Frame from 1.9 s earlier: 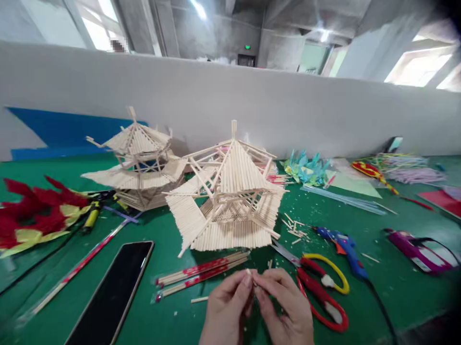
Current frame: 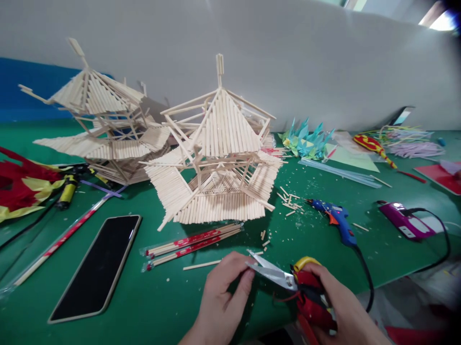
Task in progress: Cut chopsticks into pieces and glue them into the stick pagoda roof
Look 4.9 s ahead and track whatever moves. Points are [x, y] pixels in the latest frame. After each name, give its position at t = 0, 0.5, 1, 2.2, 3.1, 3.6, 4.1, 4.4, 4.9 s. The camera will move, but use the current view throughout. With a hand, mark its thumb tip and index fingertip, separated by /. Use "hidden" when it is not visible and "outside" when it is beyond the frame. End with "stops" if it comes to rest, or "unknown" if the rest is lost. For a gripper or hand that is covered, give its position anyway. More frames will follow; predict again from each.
red and yellow handled scissors: [299, 287] [298, 290] [310, 271] [290, 285] [285, 285] [288, 287] [298, 263] [279, 279] [271, 275]
short chopstick piece: [250, 265] [247, 260] [250, 259] [249, 261] [249, 262] [257, 268] [269, 274] [276, 277] [260, 261]
left hand: [251, 273]/[262, 269] [253, 275]/[266, 274] [254, 261]/[257, 264] [245, 257]/[246, 255] [252, 266]/[253, 264] [259, 267]/[258, 270] [269, 272]/[266, 273] [280, 279]/[278, 279] [264, 264]/[252, 258]
right hand: [309, 312]/[298, 272] [306, 315]/[294, 283] [306, 286]/[311, 269] [290, 311]/[285, 276] [286, 313]/[283, 272] [285, 312]/[285, 286] [300, 274]/[300, 253] [285, 298]/[288, 270] [280, 297]/[277, 269]

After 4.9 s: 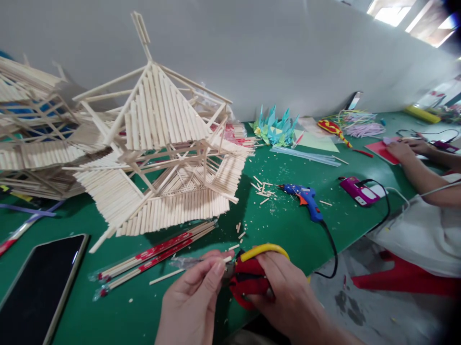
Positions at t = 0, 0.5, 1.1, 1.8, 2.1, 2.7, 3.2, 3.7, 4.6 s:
red and yellow handled scissors: [241, 271] [236, 267] [229, 288] [233, 318] [232, 319] [228, 308] [236, 270] [248, 260] [272, 232]
short chopstick piece: [226, 261] [222, 248] [218, 262] [227, 288] [227, 290] [222, 273] [222, 245] [249, 241] hidden
left hand: [229, 264]/[219, 259] [221, 249]/[218, 244] [218, 259]/[221, 258] [229, 286]/[232, 293] [229, 285]/[233, 294] [228, 271]/[229, 277] [226, 244]/[226, 244] [248, 239]/[247, 240] [281, 271]/[289, 272]
right hand: [254, 289]/[249, 262] [270, 279]/[257, 249] [270, 269]/[252, 264] [253, 321]/[246, 317] [258, 327]/[260, 336] [267, 322]/[260, 296] [250, 291]/[239, 281] [258, 276]/[259, 248] [276, 255]/[283, 229]

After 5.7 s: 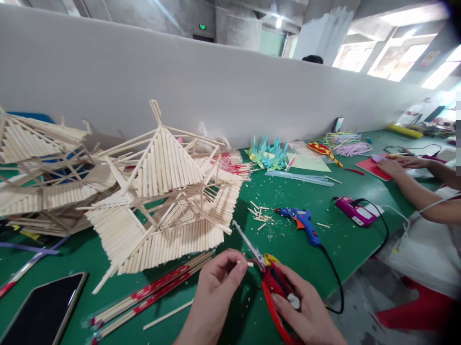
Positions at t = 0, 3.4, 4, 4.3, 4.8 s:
red and yellow handled scissors: [269, 276] [198, 257] stops
short chopstick piece: [249, 265] [104, 245] [132, 232] [135, 231] [140, 231]
blue hot glue gun: [300, 219] [235, 168] [226, 168] [216, 169] [222, 164]
left hand: [246, 261]/[247, 265] [103, 257]/[101, 244] [120, 248]/[122, 237] [122, 248]/[125, 237] [126, 247]/[130, 236]
right hand: [274, 295]/[268, 265] [236, 202]/[232, 173] [231, 199]/[219, 170] [221, 200]/[202, 162] [224, 195]/[213, 164]

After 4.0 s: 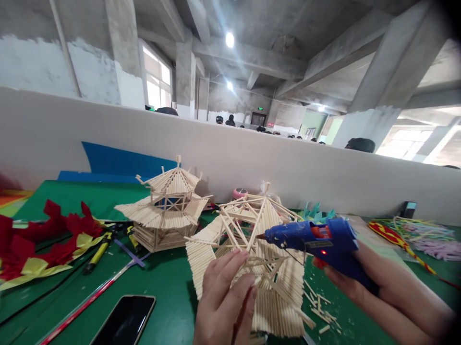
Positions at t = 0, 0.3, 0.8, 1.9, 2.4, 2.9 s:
blue hot glue gun: [322, 243] [322, 246] [322, 241] [321, 241] [328, 254] [326, 251]
right hand: [336, 281]/[321, 246] [335, 281]/[318, 240] [332, 275]/[319, 240] [333, 281]/[316, 246] [338, 290]/[322, 252] [336, 291]/[316, 250]

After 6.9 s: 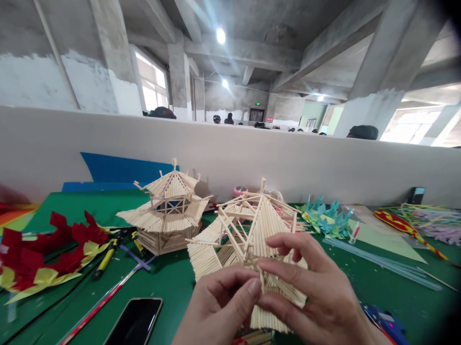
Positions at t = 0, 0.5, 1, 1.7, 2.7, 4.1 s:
short chopstick piece: [261, 281] [245, 253] [248, 245] [250, 243] [253, 240] [255, 243]
left hand: [258, 282]/[263, 292] [235, 268]/[239, 254] [239, 272]/[251, 254] [246, 270]/[255, 251] [244, 265]/[254, 248] [242, 267]/[252, 245]
right hand: [269, 294]/[261, 265] [258, 258]/[252, 238] [258, 257]/[252, 237] [260, 258]/[256, 235] [260, 253]/[254, 230] [265, 258]/[260, 241]

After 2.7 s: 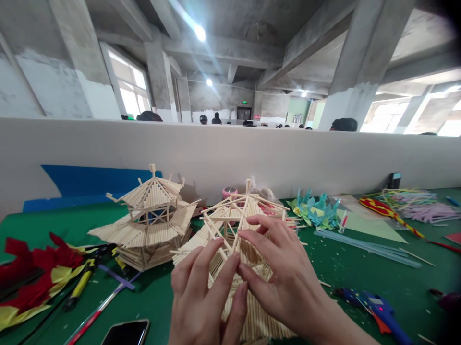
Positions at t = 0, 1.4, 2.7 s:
left hand: [229, 279]/[238, 258] [227, 280]/[236, 256] [227, 265]/[235, 254]
right hand: [245, 262]/[238, 238] [251, 268]/[244, 249] [251, 264]/[245, 247]

